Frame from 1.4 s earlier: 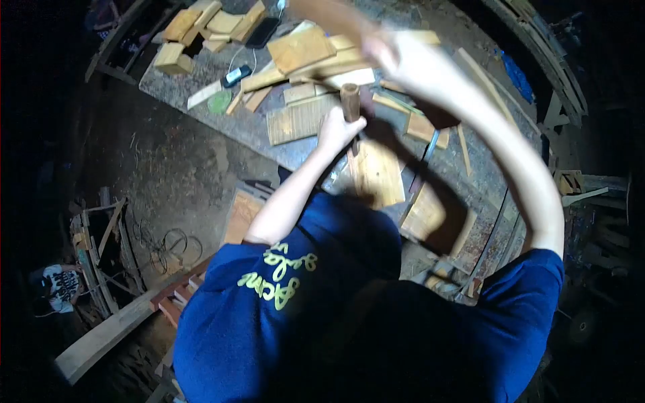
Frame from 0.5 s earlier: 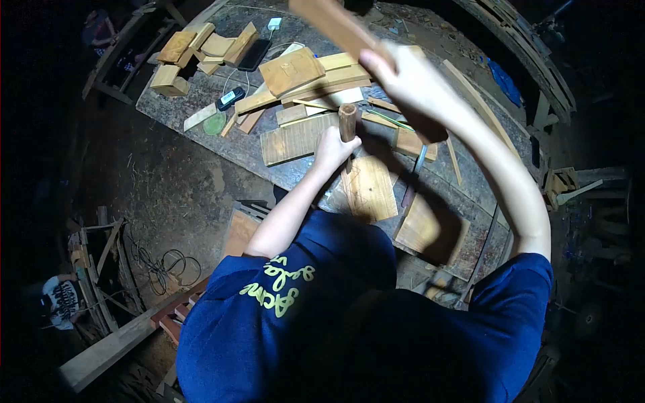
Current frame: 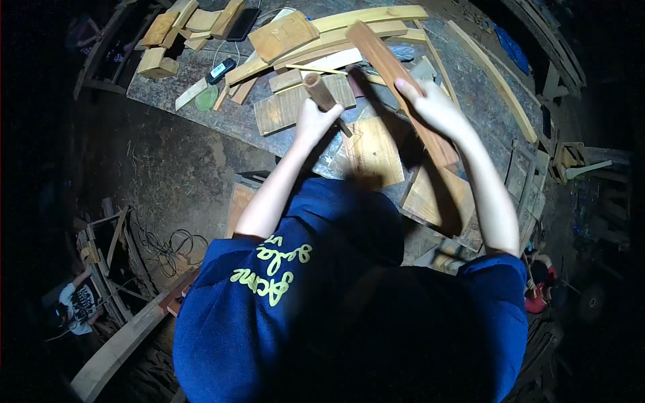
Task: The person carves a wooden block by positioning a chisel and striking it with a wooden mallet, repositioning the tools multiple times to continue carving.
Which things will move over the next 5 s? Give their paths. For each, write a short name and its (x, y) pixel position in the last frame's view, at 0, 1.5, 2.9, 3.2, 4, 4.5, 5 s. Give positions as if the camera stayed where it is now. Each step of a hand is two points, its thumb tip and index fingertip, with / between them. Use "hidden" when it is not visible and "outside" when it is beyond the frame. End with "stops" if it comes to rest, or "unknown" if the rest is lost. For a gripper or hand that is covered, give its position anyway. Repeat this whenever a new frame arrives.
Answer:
wooden-handled chisel: (326, 102) (309, 113) (331, 96) (328, 99) (332, 102) (340, 102) (340, 96)
brown wooden bar mallet: (405, 91) (409, 179) stops
left hand: (340, 107)/(333, 108) (320, 106)/(316, 110) (341, 94)/(333, 96) (340, 98)/(331, 96) (347, 105)/(340, 100) (354, 105)/(346, 100) (353, 99)/(344, 91)
right hand: (396, 81)/(405, 90) (411, 177)/(410, 184) (411, 179)/(413, 183) stops

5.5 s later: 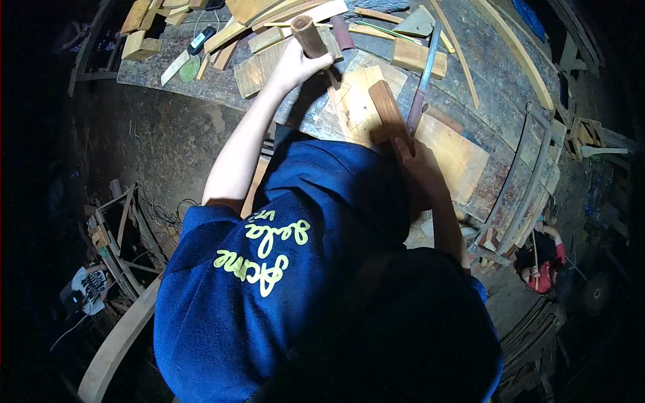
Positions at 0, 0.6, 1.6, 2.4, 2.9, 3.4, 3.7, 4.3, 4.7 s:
wooden-handled chisel: (317, 51) (314, 54) (311, 53) (320, 49) (324, 53) (315, 49) (321, 46) (327, 45) (331, 45)
brown wooden bar mallet: (401, 139) (402, 141) (416, 180) (416, 184) (390, 16) outside (336, 8) outside outside
right hand: (398, 139)/(405, 145) (399, 144)/(404, 147) (413, 174)/(413, 186) (409, 178)/(419, 189) (389, 25)/(407, 16) outside (325, 7)/(349, 6) outside outside

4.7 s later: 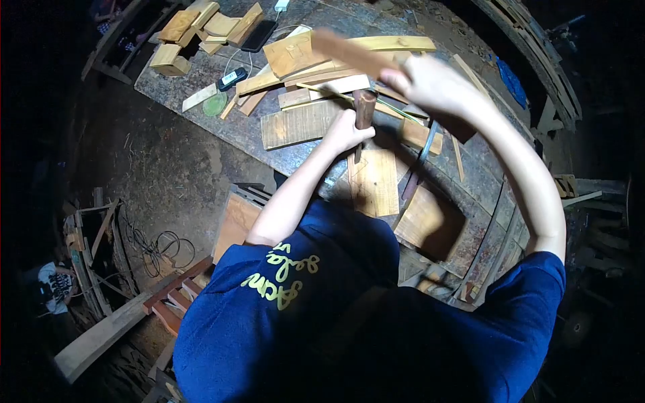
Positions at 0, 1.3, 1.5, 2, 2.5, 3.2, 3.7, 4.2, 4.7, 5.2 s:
wooden-handled chisel: (363, 123) (362, 122) (346, 122) (330, 132) (340, 127) (349, 120) (350, 119) (351, 123) stops
brown wooden bar mallet: (397, 79) (408, 108) (410, 148) (395, 199) stops
left hand: (372, 133)/(361, 130) (372, 132)/(361, 128) (358, 130)/(352, 124) (342, 133)/(335, 134) (355, 131)/(344, 130) (360, 122)/(352, 123) (362, 123)/(355, 122) (362, 129)/(353, 129) (358, 135)/(347, 133) (361, 135)/(349, 135)
right hand: (382, 77)/(406, 78) (399, 103)/(411, 110) (407, 143)/(410, 150) (395, 200)/(396, 202) stops

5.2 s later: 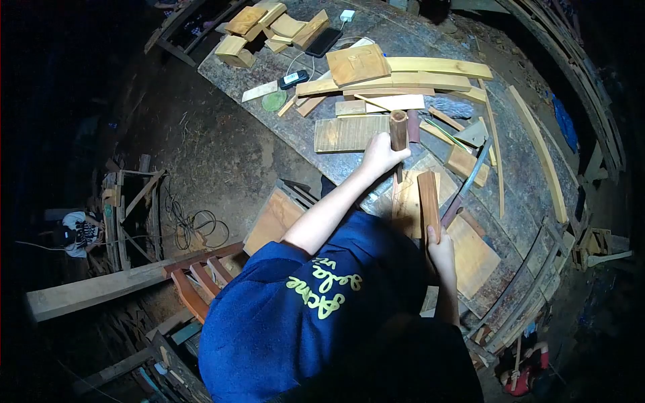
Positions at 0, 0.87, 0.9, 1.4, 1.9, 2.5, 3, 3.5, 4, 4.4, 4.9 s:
brown wooden bar mallet: (431, 225) (432, 224) (431, 225) (431, 224) (432, 225) (435, 223) (482, 119) (464, 88) (455, 84) (456, 83) (443, 83)
right hand: (431, 227)/(435, 229) (431, 227)/(434, 228) (431, 227)/(434, 228) (430, 227)/(435, 227) (431, 228)/(434, 229) (433, 226)/(433, 226) (473, 118)/(481, 95) (454, 87)/(461, 77) (446, 90)/(457, 91) (447, 87)/(459, 81) (432, 92)/(444, 92)

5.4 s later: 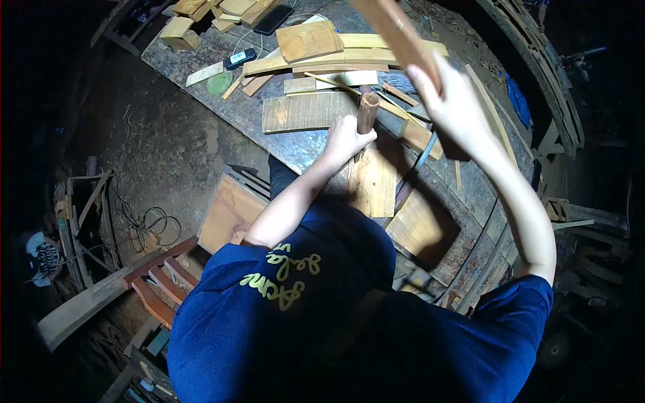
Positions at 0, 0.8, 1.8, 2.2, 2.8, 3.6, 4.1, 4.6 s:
wooden-handled chisel: (365, 126) (359, 126) (334, 123) (343, 124) (356, 110) (369, 112) stops
brown wooden bar mallet: (419, 64) (410, 108) (389, 191) (393, 195) stops
left hand: (373, 136)/(359, 135) (370, 135)/(356, 133) (348, 129)/(338, 129) (356, 127)/(347, 130) (369, 113)/(357, 112) (382, 123)/(374, 116) stops
right hand: (411, 71)/(420, 71) (406, 116)/(415, 112) (386, 199)/(398, 193) (388, 205)/(402, 193) (391, 202)/(406, 192) stops

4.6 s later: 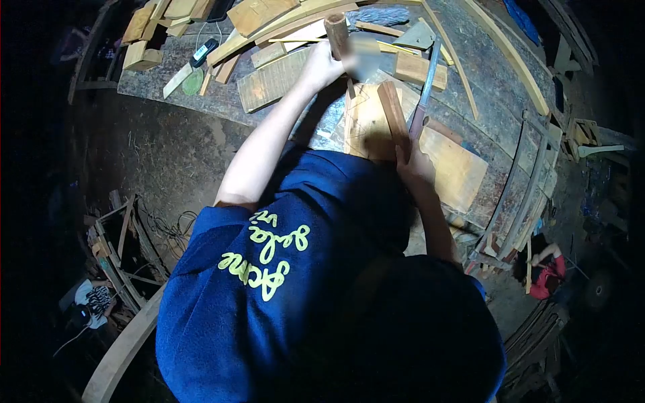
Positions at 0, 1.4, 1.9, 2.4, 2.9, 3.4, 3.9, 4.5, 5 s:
wooden-handled chisel: (342, 53) (345, 72) (350, 75) (348, 74) (353, 77) (351, 70) (356, 76) (342, 78) (350, 80)
brown wooden bar mallet: (401, 139) (404, 143) (458, 52) (425, 4) outside (395, 20) (420, 35) outside (383, 11)
left hand: (358, 63)/(347, 59) (359, 79)/(348, 81) (363, 81)/(352, 83) (361, 82)/(349, 83) (363, 82)/(353, 82) (364, 80)/(350, 81) (370, 84)/(358, 84) (356, 82)/(346, 87) (363, 85)/(353, 87)
right hand: (398, 150)/(417, 130) (403, 153)/(414, 151) (444, 54)/(451, 27) (403, 1)/outside (365, 4)/outside (384, 28)/(403, 18) (415, 40)/(432, 36) (377, 3)/outside (378, 33)/(406, 12)

